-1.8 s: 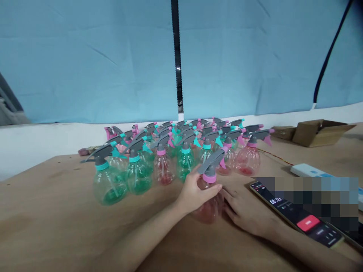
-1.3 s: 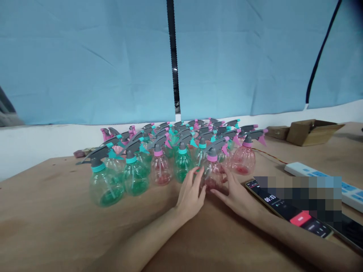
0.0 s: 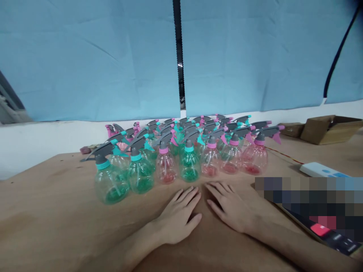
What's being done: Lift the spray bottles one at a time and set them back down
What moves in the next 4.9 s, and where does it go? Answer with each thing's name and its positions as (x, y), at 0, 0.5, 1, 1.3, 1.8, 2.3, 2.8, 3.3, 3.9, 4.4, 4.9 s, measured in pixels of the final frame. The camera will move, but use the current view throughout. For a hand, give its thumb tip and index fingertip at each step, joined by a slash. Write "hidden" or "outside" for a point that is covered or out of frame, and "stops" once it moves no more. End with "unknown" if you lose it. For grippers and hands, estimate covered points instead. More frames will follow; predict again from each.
pink spray bottle: hidden hidden hidden hidden hidden hidden (221, 121) (217, 82) (190, 178) (193, 180) (193, 185)
left hand: (200, 217)/(202, 195) (191, 222)/(197, 196) (191, 222)/(197, 197) (191, 222)/(198, 197) (191, 172)/(199, 170) (228, 117)/(227, 115) (224, 118)/(225, 116) (208, 63)/(209, 60) (171, 153)/(172, 150) (181, 152)/(179, 147) (188, 166)/(188, 150)
right hand: (209, 200)/(204, 184) (207, 217)/(195, 197) (207, 217)/(194, 198) (207, 216)/(194, 198) (207, 212)/(195, 202) (200, 211)/(194, 204) (198, 212)/(194, 203) (206, 209)/(197, 203) (213, 199)/(210, 176) (214, 199)/(209, 178) (215, 205)/(207, 184)

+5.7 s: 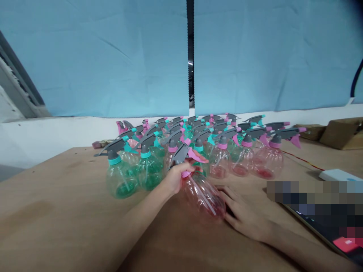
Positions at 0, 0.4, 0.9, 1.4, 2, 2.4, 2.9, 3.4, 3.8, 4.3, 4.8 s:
pink spray bottle: (199, 187) (199, 187) (199, 187) (200, 189) (216, 195) (251, 182) (251, 167) (245, 158) stops
left hand: (195, 169)/(198, 162) (195, 170)/(197, 167) (197, 169)/(198, 169) (198, 171)/(202, 164) (223, 179)/(220, 172) (233, 198)/(227, 175) (241, 213)/(235, 190) (241, 216)/(237, 192) (240, 219)/(237, 198) (201, 214)/(204, 194) (197, 212)/(200, 193)
right hand: (221, 209)/(209, 195) (221, 209)/(209, 194) (221, 209)/(208, 190) (221, 210)/(208, 190) (224, 209)/(223, 182) (246, 199)/(256, 171) (246, 176)/(255, 152) (248, 165)/(249, 147) (251, 165)/(252, 148) (214, 207)/(206, 191) (213, 209)/(203, 195)

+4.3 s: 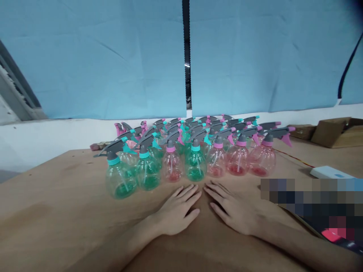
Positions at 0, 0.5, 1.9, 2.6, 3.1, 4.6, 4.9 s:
green spray bottle: (119, 172) (119, 172) (119, 172) (119, 172) (119, 172) (193, 190) (193, 189)
left hand: (199, 212)/(202, 193) (195, 211)/(198, 192) (191, 210)/(198, 201) unknown
right hand: (211, 206)/(203, 190) (210, 207)/(200, 194) (218, 218)/(204, 197) (209, 214)/(199, 196) (210, 214)/(199, 200) (209, 218)/(203, 192) (209, 217)/(204, 191)

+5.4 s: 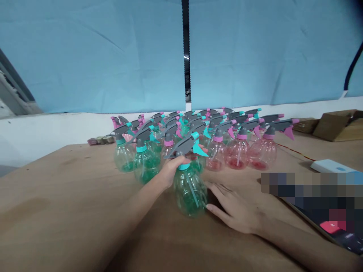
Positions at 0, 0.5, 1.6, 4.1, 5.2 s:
green spray bottle: (188, 182) (188, 181) (190, 183) hidden (118, 165)
right hand: (208, 206)/(202, 186) (210, 204)/(202, 185) (211, 206)/(203, 186) (208, 210)/(199, 200) (208, 207)/(197, 197)

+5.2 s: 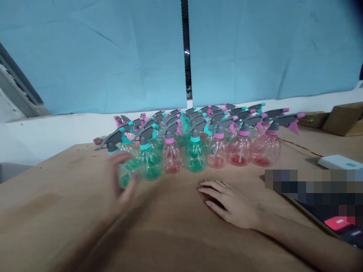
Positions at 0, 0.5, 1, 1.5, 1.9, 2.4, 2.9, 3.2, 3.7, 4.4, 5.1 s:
green spray bottle: (149, 157) (149, 157) (149, 157) (149, 157) (149, 157) (149, 157) (149, 157) (149, 157) (149, 157) (176, 186) (196, 188)
left hand: (136, 170)/(132, 155) (198, 203)/(198, 182) stops
right hand: (208, 203)/(198, 193) (208, 203)/(198, 186) (208, 204)/(198, 187) (209, 204)/(199, 187) (209, 204)/(199, 187) (209, 204)/(198, 186) (209, 203)/(200, 189) (210, 203)/(200, 191) (210, 203)/(200, 191) (210, 201)/(200, 190) (212, 213)/(203, 194)

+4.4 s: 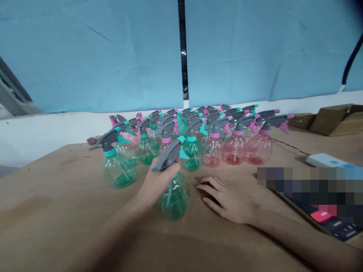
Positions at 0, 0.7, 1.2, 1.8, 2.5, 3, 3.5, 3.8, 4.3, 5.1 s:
green spray bottle: (173, 185) (192, 187) (190, 180) (190, 181) (191, 181) (190, 181) (154, 190) (144, 167) (146, 158) (145, 157)
left hand: (180, 164)/(181, 165) (183, 160)/(194, 141) (184, 157)/(191, 148) (188, 158)/(198, 144) (191, 159)/(202, 150) (190, 159)/(199, 153) (159, 168)/(159, 164) (146, 156)/(142, 151) (144, 149)/(141, 144) (191, 201)/(196, 185)
right hand: (206, 199)/(196, 189) (208, 211)/(200, 193) (208, 203)/(201, 190) (210, 201)/(200, 190) (210, 202)/(201, 191) (210, 202)/(199, 191) (205, 201)/(197, 189) stops

